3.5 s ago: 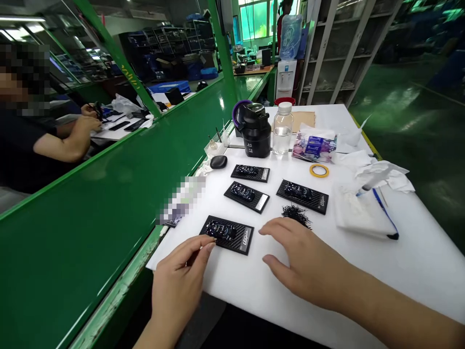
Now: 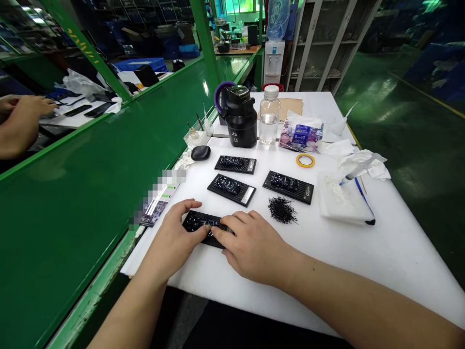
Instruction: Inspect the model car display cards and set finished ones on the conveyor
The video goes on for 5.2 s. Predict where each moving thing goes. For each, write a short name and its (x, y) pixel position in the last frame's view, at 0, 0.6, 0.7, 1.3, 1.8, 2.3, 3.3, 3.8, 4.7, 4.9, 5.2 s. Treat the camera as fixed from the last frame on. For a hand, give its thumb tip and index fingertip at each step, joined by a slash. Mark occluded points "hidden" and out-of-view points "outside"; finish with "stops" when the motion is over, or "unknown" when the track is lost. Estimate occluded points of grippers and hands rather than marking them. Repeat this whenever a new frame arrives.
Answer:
black model car display card: (208, 229) (211, 229) (213, 229) (214, 233) (218, 234) (219, 236) (223, 244) (224, 247) (234, 261) (233, 263) (240, 265)
left hand: (208, 223)/(199, 204) (208, 223)/(200, 203) (208, 222)/(199, 200) (204, 220)/(198, 202) (205, 221)/(198, 199) (208, 220)/(199, 200) (205, 219)/(197, 199) (205, 221)/(200, 206) (196, 237)/(210, 235) (198, 237)/(210, 234) (198, 238)/(208, 228)

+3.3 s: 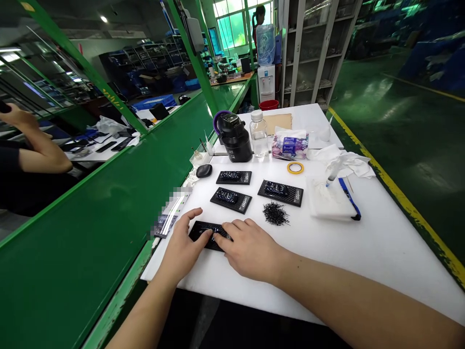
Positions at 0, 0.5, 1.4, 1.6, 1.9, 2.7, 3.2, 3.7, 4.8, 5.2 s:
black model car display card: (212, 236) (211, 236) (214, 241) (213, 242) (216, 241) (135, 256) (16, 279) outside outside hidden
left hand: (209, 227)/(201, 210) (209, 229)/(204, 216) (201, 242)/(212, 239) (202, 242)/(212, 239) (203, 244)/(210, 234) (162, 261)/(160, 231) (76, 262)/(62, 254) (155, 227)/(161, 218) (164, 216)/(163, 219) (168, 224)/(164, 217)
right hand: (228, 250)/(218, 236) (229, 248)/(220, 240) (228, 248)/(218, 239) (227, 248)/(219, 240) (228, 248)/(218, 239) (238, 253)/(224, 220) (242, 252)/(232, 234) (246, 251)/(233, 239) stops

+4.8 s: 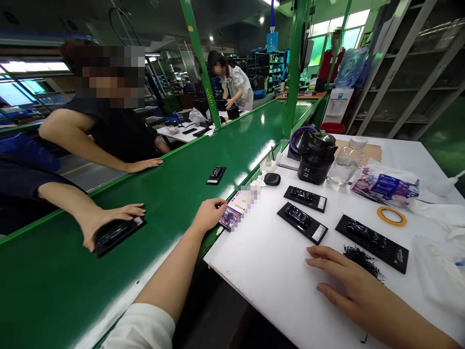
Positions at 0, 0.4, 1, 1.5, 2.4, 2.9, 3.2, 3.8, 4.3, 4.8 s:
left hand: (231, 204)/(227, 206) (234, 214)/(230, 205) (238, 219)/(230, 204) (227, 208)/(230, 203) (227, 209)/(230, 202) (228, 209)/(230, 202) (232, 211)/(230, 202) (227, 214)/(229, 202) (229, 204)/(227, 205) (241, 198)/(236, 194)

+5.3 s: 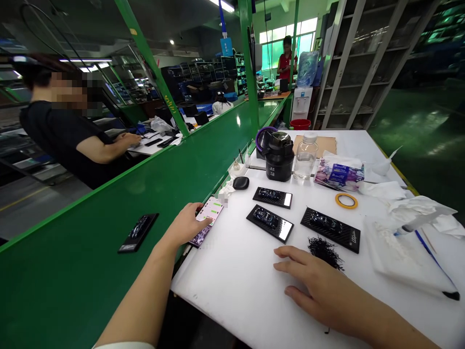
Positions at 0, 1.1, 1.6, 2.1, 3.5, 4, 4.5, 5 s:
black model car display card: (139, 233) hidden hidden hidden hidden hidden (456, 330) (416, 259)
clear glue syringe: (417, 223) (417, 223) (417, 223) hidden (429, 215) outside outside outside
right hand: (291, 289)/(274, 271) (292, 290)/(275, 271) (314, 246)/(305, 241) (447, 202)/outside (431, 183)/(416, 217) outside outside/(464, 215) outside

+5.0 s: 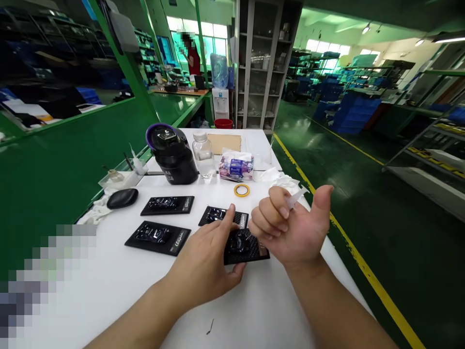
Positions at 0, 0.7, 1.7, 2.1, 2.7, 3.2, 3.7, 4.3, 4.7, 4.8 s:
black model car display card: (240, 246) (240, 252) (238, 252) (236, 255) (205, 269) (165, 289) (147, 272) (150, 273) (141, 280) (141, 280)
clear glue syringe: (291, 202) (287, 221) (279, 222) (265, 238) (289, 198) (283, 202) (270, 209) (265, 208) (269, 207) (270, 206)
left hand: (238, 257)/(240, 204) (236, 264)/(231, 212) (237, 263)/(234, 216) (233, 263)/(234, 217) (200, 281)/(216, 226) (159, 314)/(179, 264) (141, 288)/(154, 228) (148, 291)/(169, 230) (209, 327)/(208, 329) (208, 323)/(207, 331)
right hand: (334, 180)/(291, 219) (301, 197)/(288, 235) (292, 192)/(282, 237) (266, 225)/(262, 255) (287, 175)/(291, 190) (280, 181)/(284, 193) (259, 194)/(267, 205) (260, 193)/(264, 204) (273, 182)/(271, 193) (275, 181)/(272, 192)

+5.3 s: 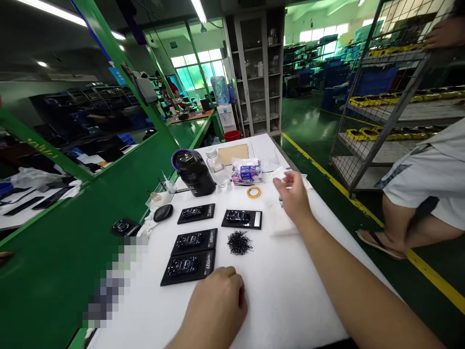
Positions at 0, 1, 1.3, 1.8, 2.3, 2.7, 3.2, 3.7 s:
tiny black plastic part: (236, 276) (223, 234) (224, 226) (228, 230) stops
left hand: (231, 295)/(239, 302) (222, 231)/(222, 239) (221, 227)/(224, 233) (227, 231)/(226, 237) (224, 233)/(226, 239) (226, 232)/(228, 238) (227, 232)/(227, 244) (225, 229)/(227, 232)
right hand: (276, 180)/(284, 177) (221, 234)/(225, 242) (224, 230)/(227, 234) (229, 233)/(232, 237) (230, 233)/(234, 238) (232, 234)/(233, 240) (234, 238)/(233, 243) (232, 233)/(234, 236)

